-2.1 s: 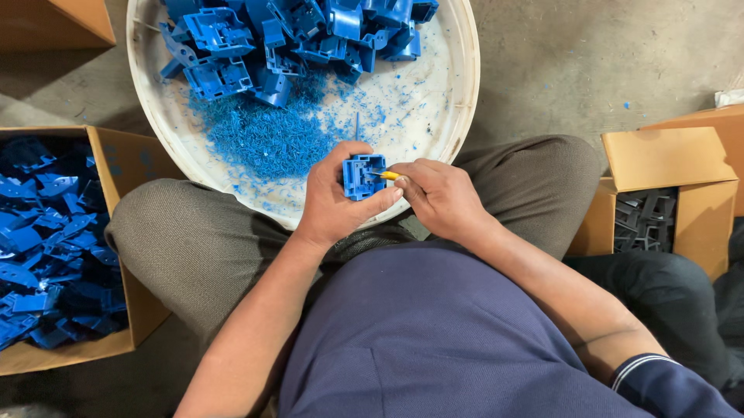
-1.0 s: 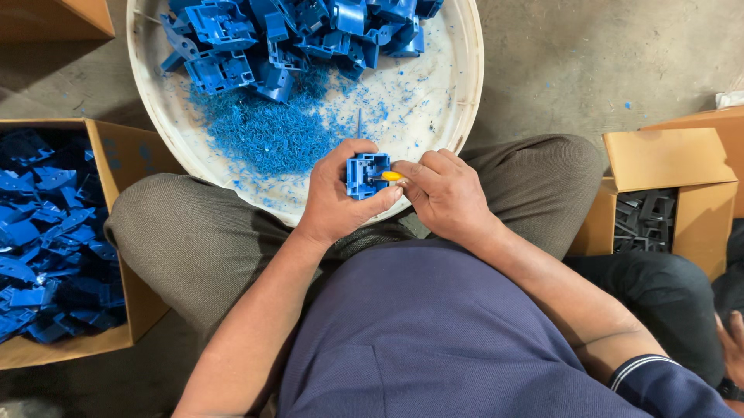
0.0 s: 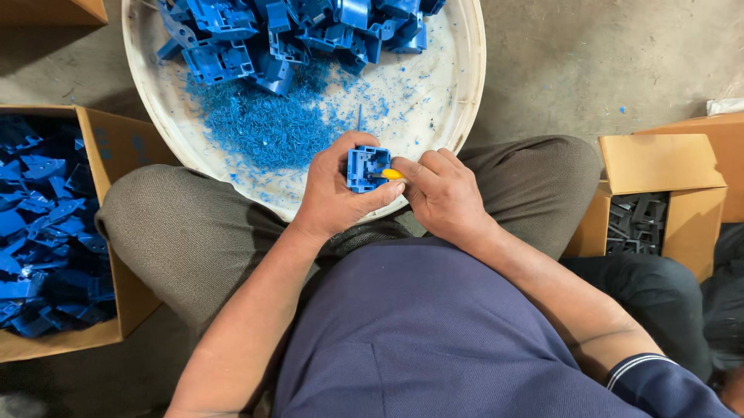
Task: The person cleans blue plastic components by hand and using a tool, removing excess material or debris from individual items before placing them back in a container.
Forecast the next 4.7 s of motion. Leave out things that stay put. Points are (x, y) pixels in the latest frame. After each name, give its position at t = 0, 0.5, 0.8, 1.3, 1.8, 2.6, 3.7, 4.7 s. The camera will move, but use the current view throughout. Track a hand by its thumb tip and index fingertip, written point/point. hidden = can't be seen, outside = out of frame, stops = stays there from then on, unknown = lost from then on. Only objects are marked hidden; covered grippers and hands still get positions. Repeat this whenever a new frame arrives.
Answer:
yellow utility knife: (394, 174) (393, 173) (393, 173) (395, 174) (394, 173) (391, 184) (395, 189) (397, 193)
left hand: (401, 189)/(381, 156) (400, 188)/(378, 155) (400, 188)/(378, 155) (401, 188)/(380, 156) (402, 188)/(379, 155) (394, 199)/(385, 164) (387, 207)/(385, 167) (392, 212)/(388, 172)
right hand: (405, 185)/(393, 163) (404, 184)/(393, 163) (403, 185)/(392, 161) (404, 185)/(393, 162) (405, 186)/(394, 164) (397, 188)/(401, 192) (397, 199)/(399, 181) (402, 202)/(401, 184)

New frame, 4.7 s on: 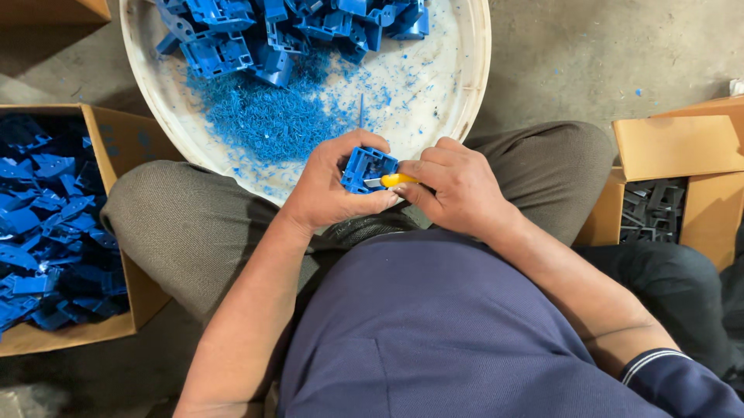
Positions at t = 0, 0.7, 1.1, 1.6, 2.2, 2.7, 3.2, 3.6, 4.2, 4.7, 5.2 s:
left hand: (392, 200)/(387, 159) (394, 196)/(386, 157) (401, 190)/(382, 152) (404, 190)/(384, 151) (399, 193)/(387, 154) (398, 195)/(384, 153) (404, 195)/(384, 155) (402, 192)/(384, 155) (401, 197)/(384, 157) (403, 195)/(384, 157) (407, 189)/(381, 153)
right hand: (403, 189)/(401, 171) (403, 188)/(399, 167) (406, 180)/(400, 169) (403, 179)/(402, 167) (403, 183)/(400, 180) (399, 179)/(401, 172) (398, 176)/(406, 181) (397, 177)/(409, 189) (402, 184)/(404, 180) (396, 177)/(407, 183) (405, 180)/(403, 172)

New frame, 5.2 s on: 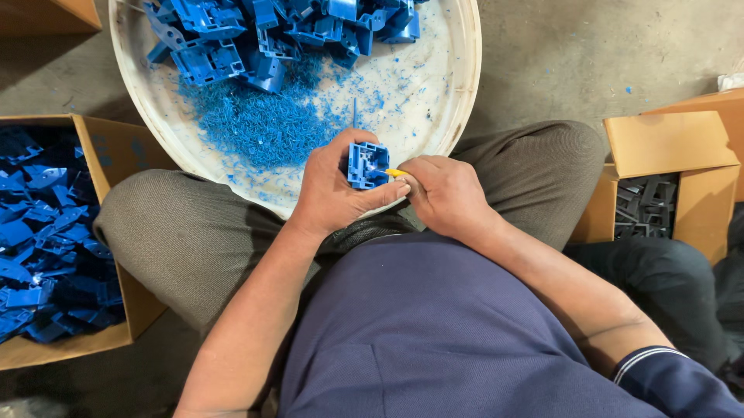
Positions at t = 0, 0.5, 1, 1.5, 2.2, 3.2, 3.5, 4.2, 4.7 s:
blue plastic housing: (367, 165) (370, 170) (370, 167) (372, 172) (372, 175) (373, 180) (372, 179) (371, 171) (373, 183)
yellow utility knife: (398, 173) (394, 175) (392, 182) (397, 176) (395, 179) (393, 182) (392, 190) (422, 154) (404, 153)
left hand: (407, 190)/(381, 155) (407, 190)/(382, 155) (402, 196)/(384, 158) (400, 200)/(385, 157) (400, 200)/(385, 159) (396, 208)/(388, 166) (394, 208)/(387, 164) (397, 210)/(385, 156) (399, 216)/(390, 164)
right hand: (405, 181)/(403, 174) (407, 187)/(409, 182) (408, 191)/(413, 187) (398, 183)/(411, 182) (400, 185)/(410, 186) (397, 193)/(412, 191) (398, 196)/(409, 194) (396, 183)/(400, 156) (385, 185)/(390, 162)

